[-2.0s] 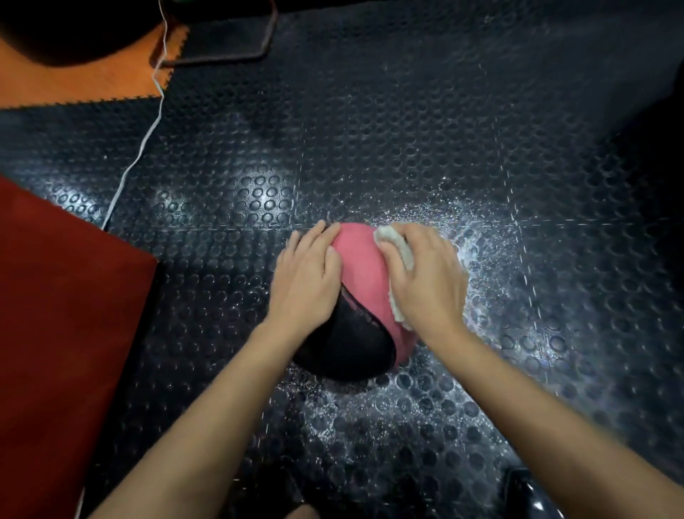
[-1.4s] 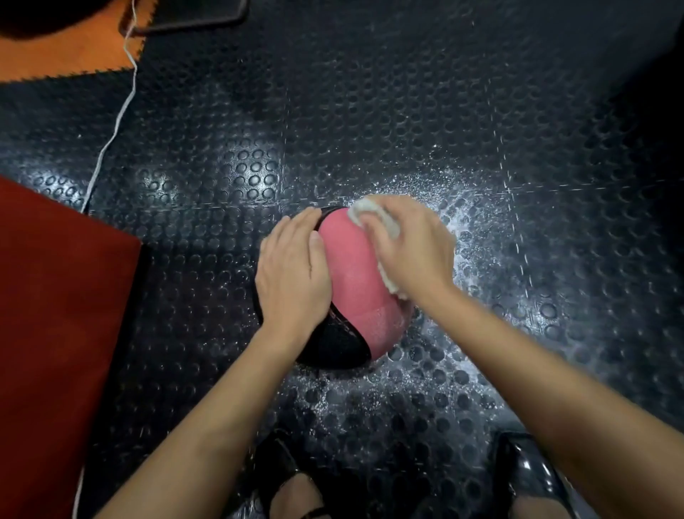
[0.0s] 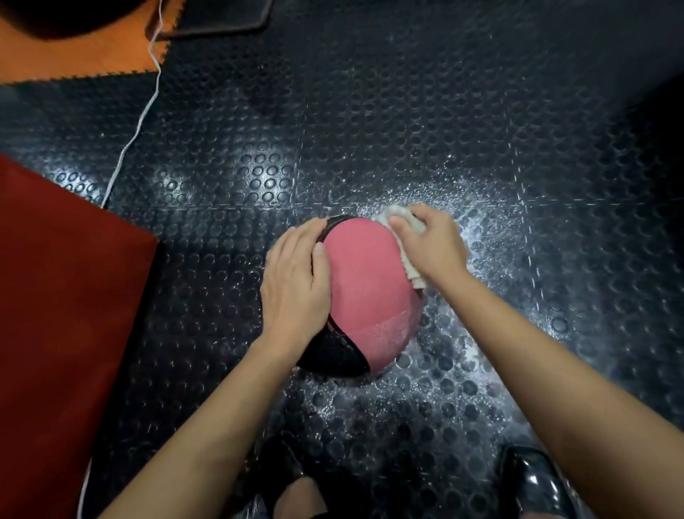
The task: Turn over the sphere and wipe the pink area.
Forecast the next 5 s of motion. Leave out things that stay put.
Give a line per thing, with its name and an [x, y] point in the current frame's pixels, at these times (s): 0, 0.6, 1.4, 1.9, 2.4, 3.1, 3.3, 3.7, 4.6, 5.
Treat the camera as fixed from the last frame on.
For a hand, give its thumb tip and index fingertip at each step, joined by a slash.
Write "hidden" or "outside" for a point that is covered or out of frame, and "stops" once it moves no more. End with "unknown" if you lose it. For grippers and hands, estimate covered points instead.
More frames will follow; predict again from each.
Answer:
pink and black medicine ball: [343, 295] [328, 295] [337, 293] [335, 293] [326, 297] [335, 299] [342, 297] [351, 285] [350, 278] [350, 285]
folded white cloth: [403, 241] [407, 259] [406, 249] [398, 264] [394, 252] [352, 231] [386, 222] [369, 209] [397, 225] [387, 222]
left hand: [318, 242]/[322, 214] [316, 246]/[314, 217] [345, 237]/[339, 212] [333, 238]/[329, 212] [316, 246]/[316, 219] [314, 257]/[320, 223] [323, 254]/[328, 222] [318, 232]/[328, 206] [320, 226]/[323, 213] [347, 210]/[348, 198]
right hand: [391, 212]/[389, 220] [393, 232]/[390, 244] [394, 223]/[391, 224] [390, 235]/[390, 222] [382, 221]/[381, 219] [335, 218]/[335, 214] [369, 199]/[375, 212] [350, 184]/[349, 184] [382, 197]/[379, 189] [377, 199]/[380, 204]

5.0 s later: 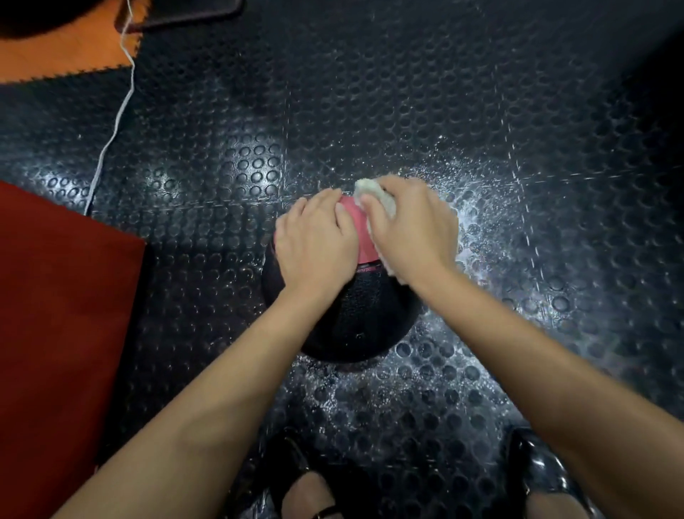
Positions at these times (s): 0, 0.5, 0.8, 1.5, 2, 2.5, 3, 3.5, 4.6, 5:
pink and black medicine ball: [343, 278] [348, 284] [341, 288] [346, 286] [346, 291] [349, 293] [346, 294] [319, 300] stops
folded white cloth: [377, 211] [400, 222] [390, 238] [390, 260] [391, 255] [401, 240] [402, 227] [357, 269] [377, 237] [367, 225]
left hand: [335, 201]/[336, 188] [340, 213]/[340, 194] [332, 219]/[334, 199] [341, 219]/[342, 197] [345, 229]/[345, 205] [357, 236]/[354, 213] [366, 245]/[362, 225] [308, 224]/[295, 208] [317, 232]/[313, 213] [313, 229]/[316, 210]
right hand: [365, 187]/[369, 192] [389, 194]/[391, 213] [380, 215]/[382, 210] [375, 240]/[378, 226] [379, 238]/[384, 229] [389, 213]/[394, 226] [383, 196]/[388, 202] [338, 260]/[353, 237] [364, 210]/[369, 227] [352, 202]/[354, 217]

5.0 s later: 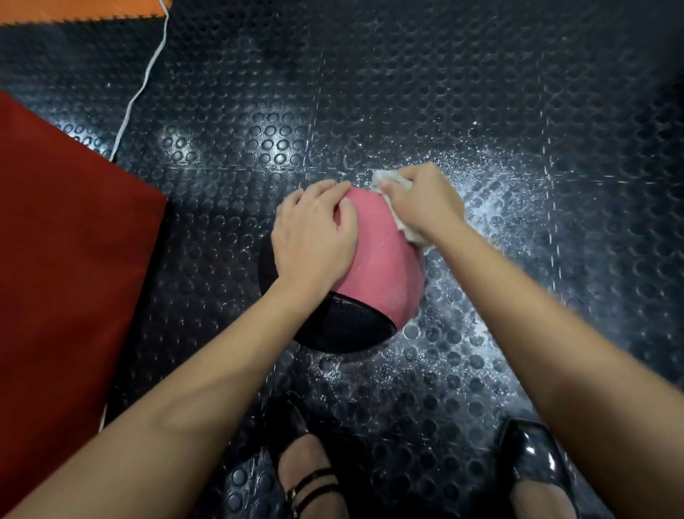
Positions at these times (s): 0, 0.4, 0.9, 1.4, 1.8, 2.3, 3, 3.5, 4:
pink and black medicine ball: [342, 271] [343, 270] [342, 265] [338, 267] [336, 264] [333, 261] [343, 257] stops
folded white cloth: [394, 201] [393, 200] [408, 207] [416, 231] [398, 227] [400, 234] [399, 223] [404, 208] [398, 216]
left hand: [342, 197]/[346, 180] [343, 194]/[347, 178] [341, 183]/[348, 172] [331, 192]/[336, 175] [354, 217]/[349, 190] [351, 207]/[341, 179] [367, 209]/[357, 182] [369, 200]/[358, 178] [363, 205]/[356, 182]
right hand: [383, 176]/[382, 192] [387, 171]/[385, 187] [396, 181]/[402, 201] [407, 202]/[407, 226] [389, 199]/[391, 200] [399, 212]/[401, 213] [398, 200]/[408, 202] [401, 185]/[410, 192] [396, 192]/[399, 197]

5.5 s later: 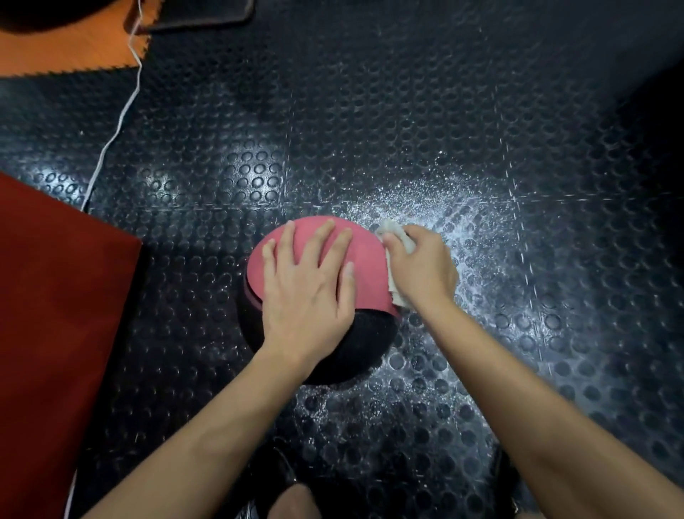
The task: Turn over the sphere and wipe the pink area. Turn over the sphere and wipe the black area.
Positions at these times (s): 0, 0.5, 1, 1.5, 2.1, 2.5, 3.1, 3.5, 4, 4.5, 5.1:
pink and black medicine ball: [320, 300] [322, 303] [337, 304] [344, 303] [342, 284] [322, 296] [352, 296] [331, 287] [330, 286] [336, 286] [331, 277]
folded white cloth: [394, 256] [359, 230] [432, 295] [435, 306] [403, 246] [374, 260] [350, 230] [390, 265] [376, 247] [401, 237] [397, 263]
left hand: [345, 261]/[338, 235] [354, 271]/[338, 231] [394, 269]/[389, 234] [285, 236]/[306, 261] [263, 268]/[294, 271] [282, 226]/[293, 206] [327, 233]/[335, 237] [358, 231]/[356, 202] [349, 233]/[345, 213] [377, 241]/[368, 221] [358, 218]/[354, 198]
right hand: [386, 226]/[389, 247] [346, 202]/[349, 220] [419, 259]/[412, 272] [412, 269]/[402, 292] [402, 207]/[398, 193] [368, 231]/[366, 208] [332, 211]/[331, 194] [379, 236]/[382, 217] [365, 226]/[364, 208] [396, 210]/[390, 214] [387, 238]/[386, 220]

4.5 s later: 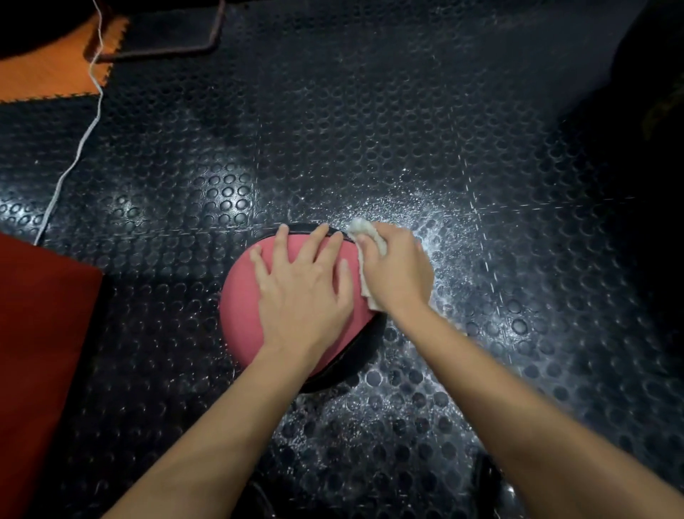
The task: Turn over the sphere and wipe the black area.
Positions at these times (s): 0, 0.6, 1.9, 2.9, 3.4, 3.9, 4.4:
pink and black medicine ball: [305, 307] [299, 299] [286, 301] [281, 317] [276, 316] [280, 316] [284, 304]
folded white cloth: [368, 255] [363, 281] [353, 289] [338, 263] [316, 284] [338, 277] [389, 329]
left hand: [342, 260]/[334, 240] [322, 239]/[319, 219] [295, 236]/[296, 214] [276, 268]/[278, 238] [268, 270]/[273, 241] [276, 273]/[278, 242] [292, 259]/[289, 217]
right hand: [360, 228]/[356, 233] [352, 257]/[351, 239] [342, 266]/[345, 245] [325, 235]/[326, 230] [297, 270]/[297, 245] [324, 247]/[322, 239] [389, 292]/[392, 293]

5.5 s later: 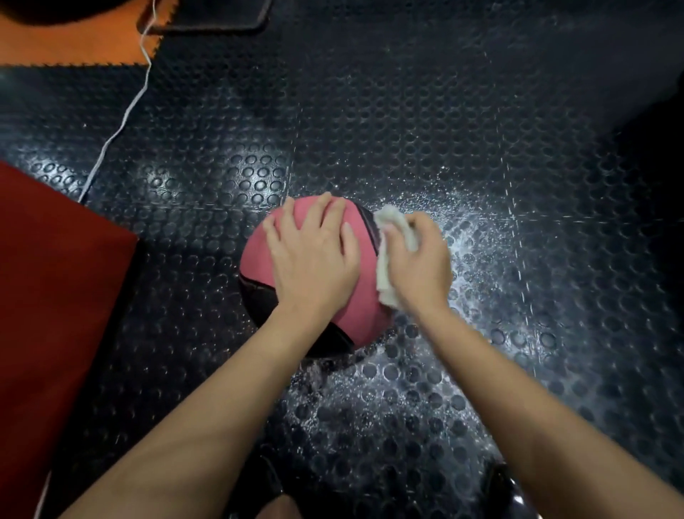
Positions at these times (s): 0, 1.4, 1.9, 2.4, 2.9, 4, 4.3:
pink and black medicine ball: [318, 276] [331, 274] [320, 278] [315, 278] [335, 273] [359, 248] [367, 252]
folded white cloth: [392, 253] [413, 259] [407, 304] [402, 256] [408, 344] [430, 230] [430, 212]
left hand: [344, 224]/[336, 204] [381, 228]/[367, 205] [347, 234]/[330, 198] [336, 226]/[327, 202] [327, 173]/[335, 183] [352, 185]/[351, 162] [347, 197]/[343, 175]
right hand: [387, 225]/[390, 235] [410, 225]/[408, 233] [417, 268]/[409, 277] [391, 223]/[385, 239] [405, 297]/[383, 311] [423, 199]/[423, 198] [420, 217]/[425, 191]

